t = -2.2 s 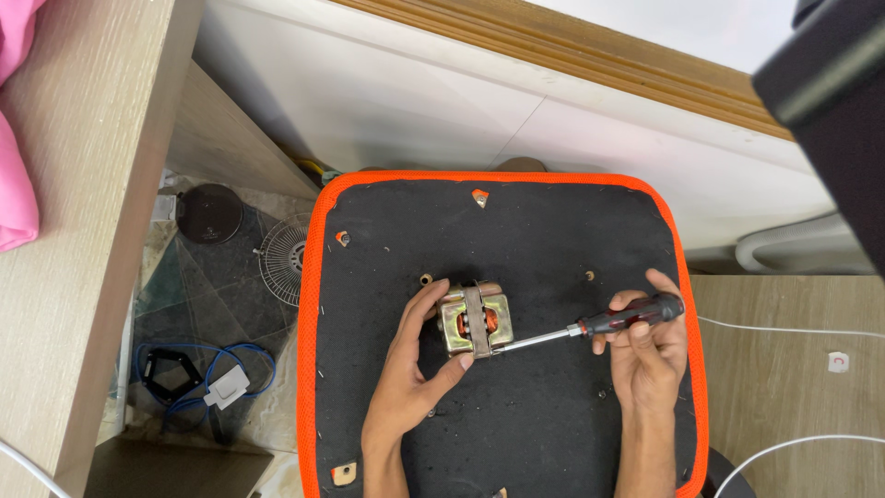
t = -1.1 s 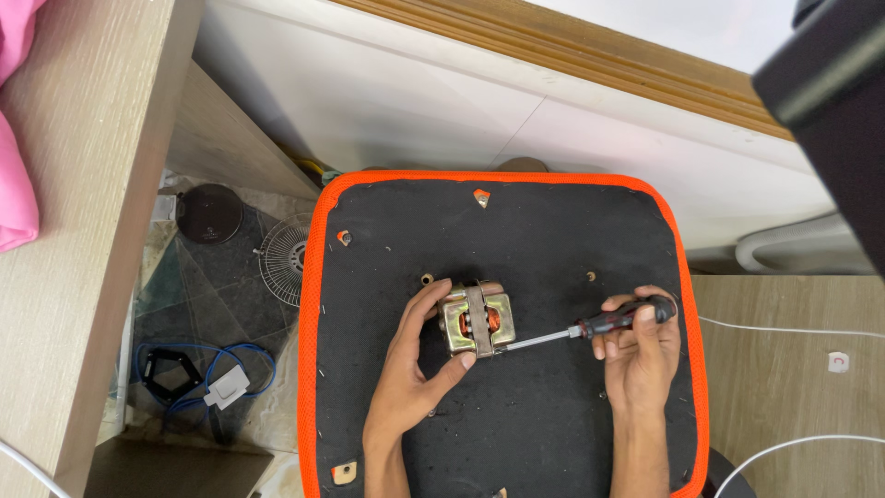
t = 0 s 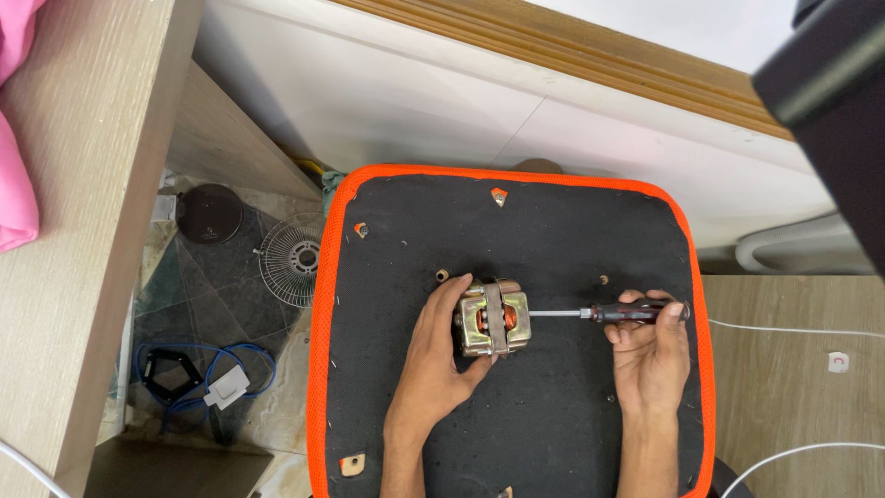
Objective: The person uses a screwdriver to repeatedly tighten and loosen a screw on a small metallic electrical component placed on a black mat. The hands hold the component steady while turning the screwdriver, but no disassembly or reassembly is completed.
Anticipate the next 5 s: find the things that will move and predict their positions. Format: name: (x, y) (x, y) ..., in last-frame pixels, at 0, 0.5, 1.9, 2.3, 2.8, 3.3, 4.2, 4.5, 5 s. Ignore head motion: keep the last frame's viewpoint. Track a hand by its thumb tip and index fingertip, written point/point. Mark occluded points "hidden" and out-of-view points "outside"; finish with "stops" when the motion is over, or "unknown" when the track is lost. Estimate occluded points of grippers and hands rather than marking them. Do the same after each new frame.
left hand: (497, 359)/(468, 277) (497, 359)/(468, 277) (432, 327)/(427, 315) (520, 363)/(467, 275) (505, 355)/(470, 279) (522, 366)/(498, 295) (434, 328)/(468, 355) (416, 329)/(430, 355) (425, 340)/(427, 370)
right hand: (679, 305)/(652, 297) (646, 307)/(640, 296) (626, 312)/(629, 288) (623, 316)/(628, 292) (628, 313)/(626, 290) (625, 313)/(628, 291) (634, 314)/(636, 296) (632, 315)/(635, 295) (620, 323)/(631, 290)

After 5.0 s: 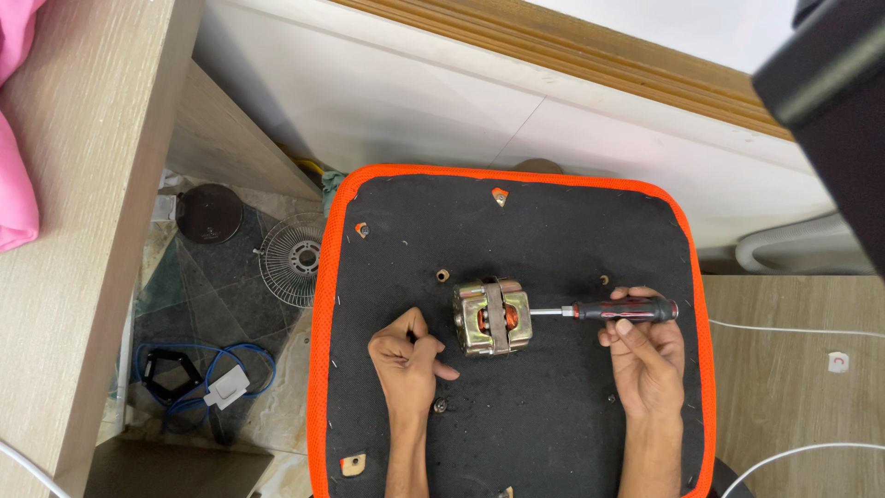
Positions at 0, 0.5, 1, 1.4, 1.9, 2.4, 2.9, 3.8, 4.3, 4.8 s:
screwdriver with black and red handle: (608, 310) (610, 309) (608, 308) (605, 311) (602, 309) (604, 307) (601, 309) (599, 324) (593, 318) (587, 316)
left hand: (425, 340)/(427, 371) (396, 309)/(410, 289) (396, 317)/(419, 313) (403, 319)/(419, 317) (418, 350)/(433, 344) (415, 326)/(433, 315) (430, 323)/(430, 314) (552, 324)/(539, 320) (540, 320)/(534, 309) (537, 321)/(531, 309)
right hand: (620, 323)/(631, 290) (624, 318)/(629, 290) (621, 320)/(629, 291) (613, 321)/(623, 295) (611, 328)/(622, 292) (617, 319)/(623, 290) (620, 317)/(624, 293) (659, 337)/(629, 311) (697, 335)/(711, 351) (716, 464)/(649, 417)

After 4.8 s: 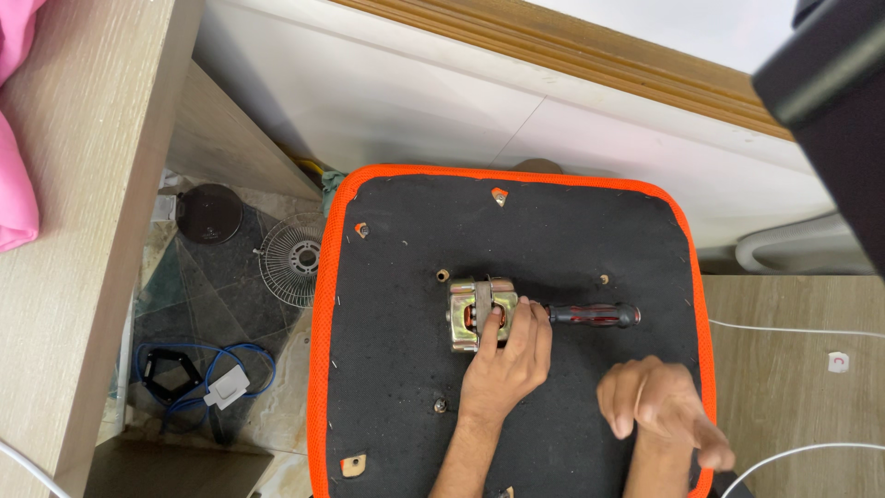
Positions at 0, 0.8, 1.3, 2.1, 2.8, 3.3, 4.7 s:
left hand: (536, 321)/(530, 308) (517, 316)/(521, 290) (516, 315)/(517, 289) (526, 327)/(513, 287) (502, 329)/(448, 307) (503, 328)/(450, 306) (496, 324)/(455, 307)
right hand: (716, 463)/(648, 417) (605, 315)/(605, 291) (576, 331)/(600, 297) (619, 318)/(606, 292) (609, 308)/(601, 289) (595, 322)/(594, 302) (597, 319)/(594, 293)

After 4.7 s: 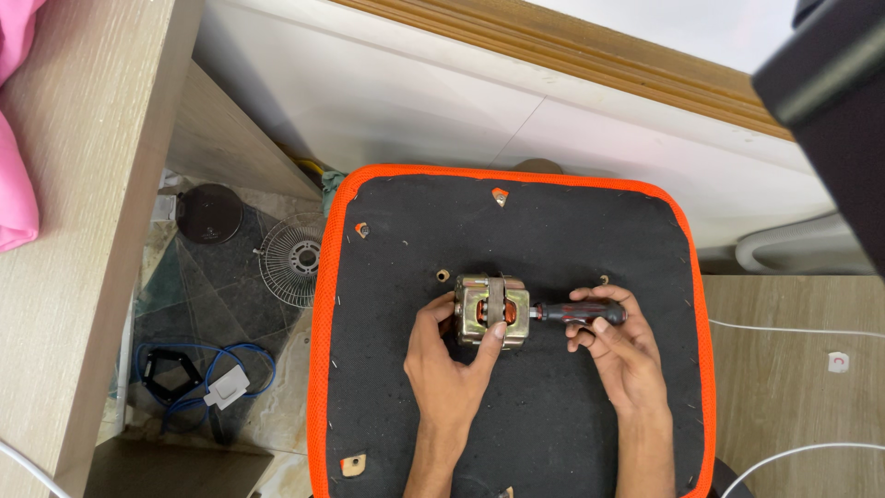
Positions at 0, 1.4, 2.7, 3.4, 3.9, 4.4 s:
right hand: (598, 318)/(594, 293) (584, 320)/(595, 292) (575, 333)/(595, 298) (565, 331)/(605, 313) (554, 325)/(561, 320) (538, 336)/(551, 305)

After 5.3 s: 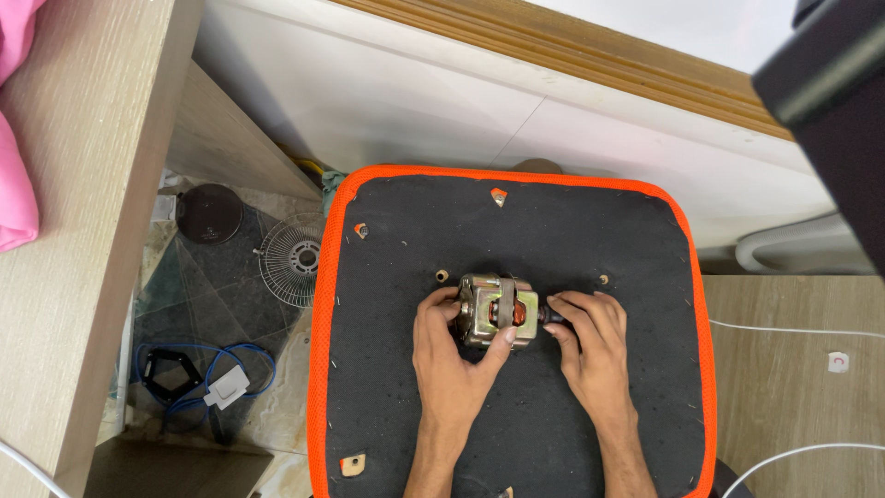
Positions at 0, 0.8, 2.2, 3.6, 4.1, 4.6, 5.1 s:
screwdriver with black and red handle: (564, 315) (567, 318) (564, 317) (568, 315) (576, 316) (581, 303) (589, 303)
left hand: (514, 329)/(464, 310) (512, 330)/(465, 312) (513, 331)/(464, 310) (514, 333)/(463, 311) (512, 332)/(464, 309) (507, 329)/(455, 302) (504, 325)/(457, 275)
right hand: (548, 323)/(552, 304) (538, 331)/(562, 305) (551, 322)/(554, 305) (548, 319)/(563, 283) (568, 330)/(578, 300) (606, 314)/(601, 286) (606, 317)/(605, 284)

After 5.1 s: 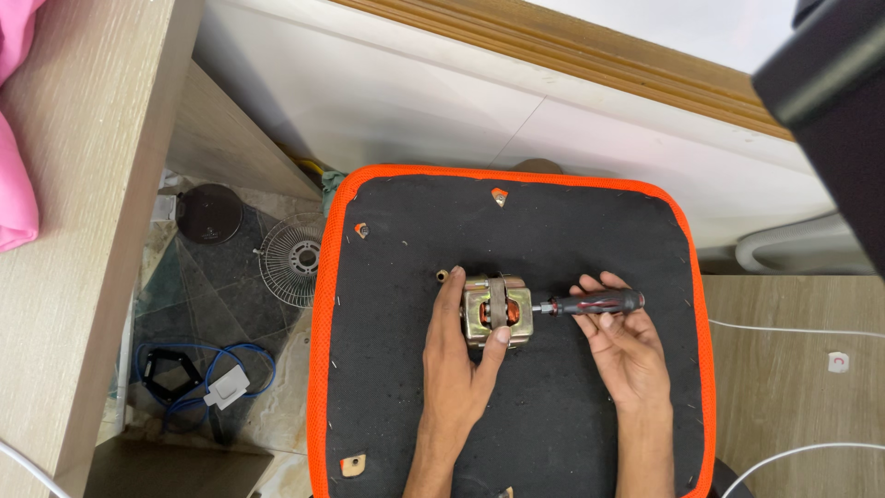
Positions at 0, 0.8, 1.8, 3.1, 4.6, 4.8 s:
screwdriver with black and red handle: (588, 303) (594, 302) (615, 302) (615, 319) stops
left hand: (503, 324)/(457, 274) (507, 327)/(454, 277) (486, 322)/(455, 276) (487, 353)/(459, 280) stops
right hand: (605, 317)/(604, 283) (603, 322)/(607, 288) (635, 300)/(631, 288) (644, 313)/(637, 300) (660, 319)/(645, 300) (651, 325)/(651, 289)

